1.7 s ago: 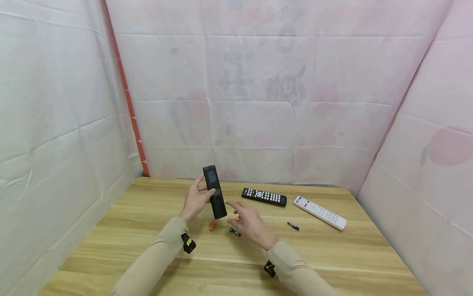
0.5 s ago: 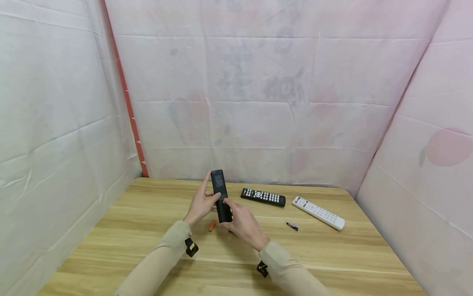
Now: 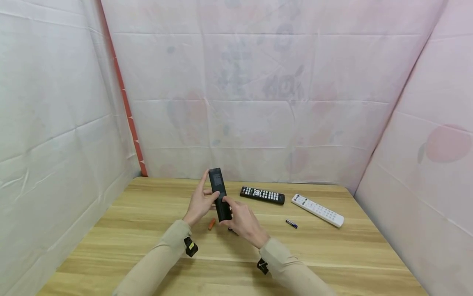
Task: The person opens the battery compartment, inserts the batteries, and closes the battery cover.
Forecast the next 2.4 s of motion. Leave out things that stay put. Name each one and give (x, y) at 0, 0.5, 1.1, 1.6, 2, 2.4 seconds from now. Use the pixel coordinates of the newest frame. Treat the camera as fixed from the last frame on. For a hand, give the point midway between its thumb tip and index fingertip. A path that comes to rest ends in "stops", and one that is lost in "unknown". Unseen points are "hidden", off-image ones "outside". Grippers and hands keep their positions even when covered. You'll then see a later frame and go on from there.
black battery cover: (224, 210) (225, 211) (225, 212) (225, 211) (229, 211) (242, 207)
right hand: (227, 214) (231, 208) (231, 208) (232, 209) (236, 210) (248, 208)

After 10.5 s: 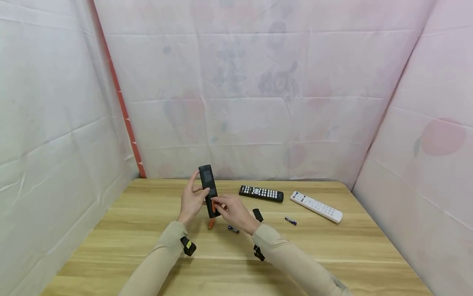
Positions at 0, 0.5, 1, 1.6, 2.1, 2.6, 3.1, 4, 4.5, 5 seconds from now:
right hand: (218, 205) (219, 208) (218, 212) stops

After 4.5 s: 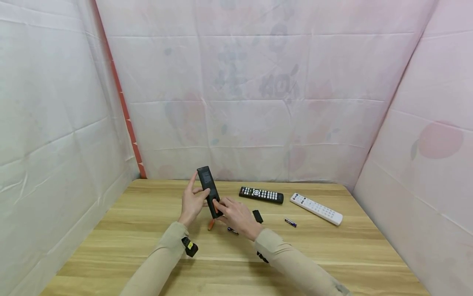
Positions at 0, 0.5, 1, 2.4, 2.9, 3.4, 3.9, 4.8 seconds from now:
slim black remote control: (210, 192) (208, 192) (202, 190) (198, 190) (200, 191) (203, 190) (203, 189) (210, 191)
orange battery: (216, 207) (212, 207) (205, 205) (202, 205) (204, 206) (206, 204) (206, 204) (214, 207)
orange battery: (211, 225) (211, 225) (211, 225) (212, 233) (213, 234) (215, 233) (217, 227) (223, 211)
left hand: (208, 181) (207, 181) (201, 180) (197, 182) (200, 183) (202, 181) (202, 181) (210, 182)
right hand: (220, 213) (220, 214) (221, 220) (214, 241) (220, 240) (223, 242) (221, 234) (228, 213)

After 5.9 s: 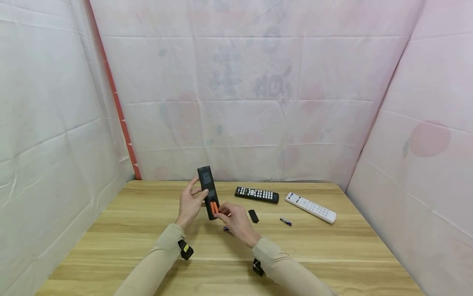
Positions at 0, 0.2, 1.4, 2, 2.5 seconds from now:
right hand: (221, 216) (222, 217) (223, 222) (225, 219) (234, 213)

